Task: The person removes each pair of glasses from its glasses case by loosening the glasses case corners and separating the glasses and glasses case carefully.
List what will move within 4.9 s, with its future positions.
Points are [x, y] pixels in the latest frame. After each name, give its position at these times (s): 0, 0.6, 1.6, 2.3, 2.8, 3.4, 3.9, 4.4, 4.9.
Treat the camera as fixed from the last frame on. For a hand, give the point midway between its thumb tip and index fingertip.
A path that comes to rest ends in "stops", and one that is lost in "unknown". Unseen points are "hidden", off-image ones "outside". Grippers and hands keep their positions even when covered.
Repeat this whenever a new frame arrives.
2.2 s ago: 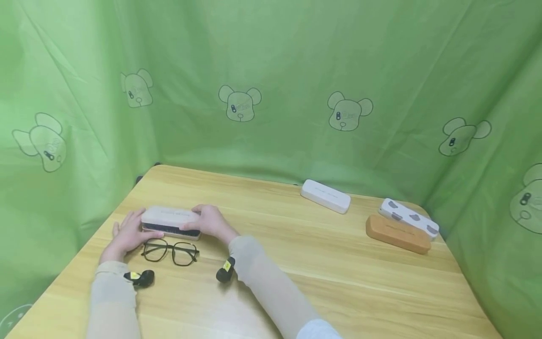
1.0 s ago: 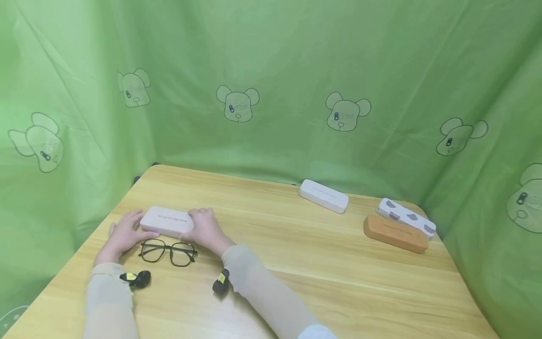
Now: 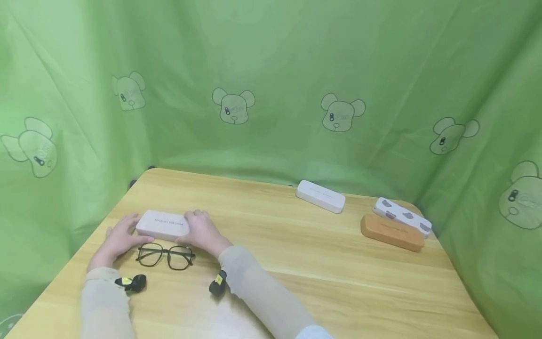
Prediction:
left hand: [165, 226] [157, 219] [184, 192] [230, 192] [260, 197] [288, 196] [304, 191] [315, 188] [321, 188]
right hand: [195, 227] [201, 222] [230, 215] [268, 211] [294, 213] [318, 207] [333, 200] [342, 198] [344, 198]

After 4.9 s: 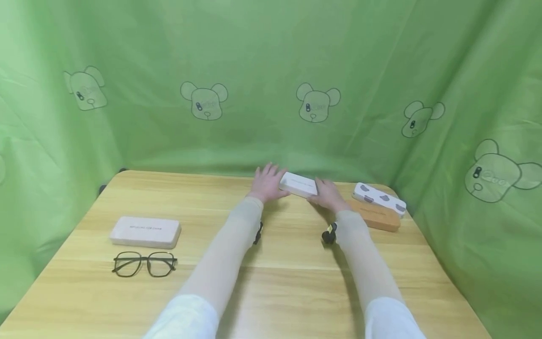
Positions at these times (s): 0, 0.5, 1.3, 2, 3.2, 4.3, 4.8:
white glasses case: [300, 185] [299, 185] [295, 184] [293, 182] [279, 182] [262, 200] [252, 210]
right hand: [325, 187] [324, 187] [319, 186] [317, 184] [306, 183] [291, 200] [281, 208]

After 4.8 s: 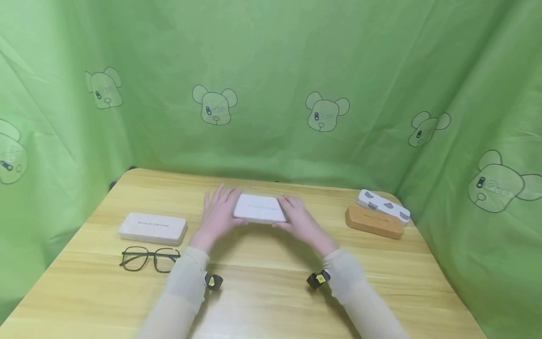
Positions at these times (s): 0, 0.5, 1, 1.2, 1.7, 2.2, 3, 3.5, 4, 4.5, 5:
white glasses case: [260, 209] [253, 217] [248, 227] [246, 230] [242, 234] stops
left hand: [258, 204] [250, 213] [245, 224] [242, 227] [238, 231] stops
right hand: [287, 210] [280, 217] [276, 225] [274, 228] [270, 233] [268, 235] [266, 236] [266, 236] [267, 233] [266, 230] [267, 228]

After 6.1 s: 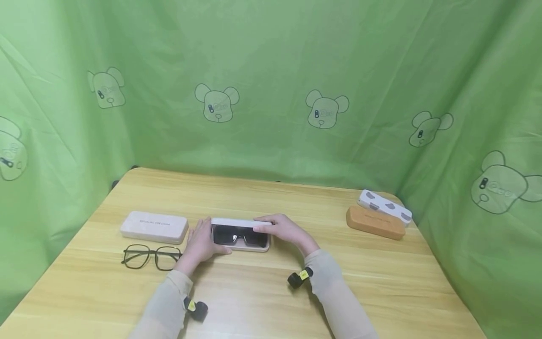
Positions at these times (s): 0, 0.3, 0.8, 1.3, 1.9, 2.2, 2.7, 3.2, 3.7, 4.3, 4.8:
right hand: [267, 223] [267, 221] [269, 211] [269, 206] [255, 222] [253, 227] stops

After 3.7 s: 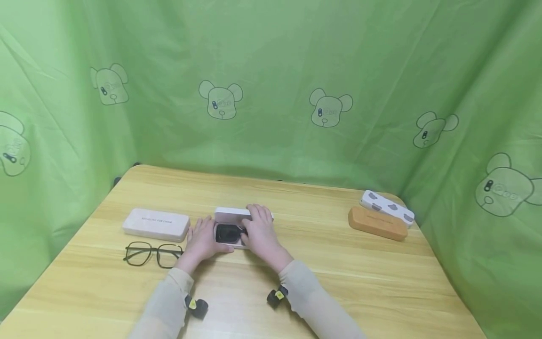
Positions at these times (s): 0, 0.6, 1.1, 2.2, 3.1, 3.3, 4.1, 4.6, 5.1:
black sunglasses: [241, 233] [242, 232] [241, 230] [244, 227] [250, 239] [250, 243] [246, 253] [245, 258] [244, 261]
right hand: [256, 230] [257, 231] [257, 230] [261, 228] [266, 238] [266, 241] [263, 252] [262, 256] [262, 258]

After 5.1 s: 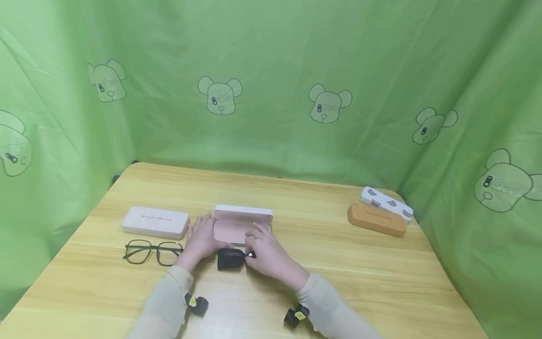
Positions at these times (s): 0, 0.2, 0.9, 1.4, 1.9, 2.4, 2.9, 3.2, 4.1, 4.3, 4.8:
right hand: [262, 255] [262, 256] [261, 257] [261, 258] [262, 250] [267, 241] [269, 229] [269, 221] [267, 205] stops

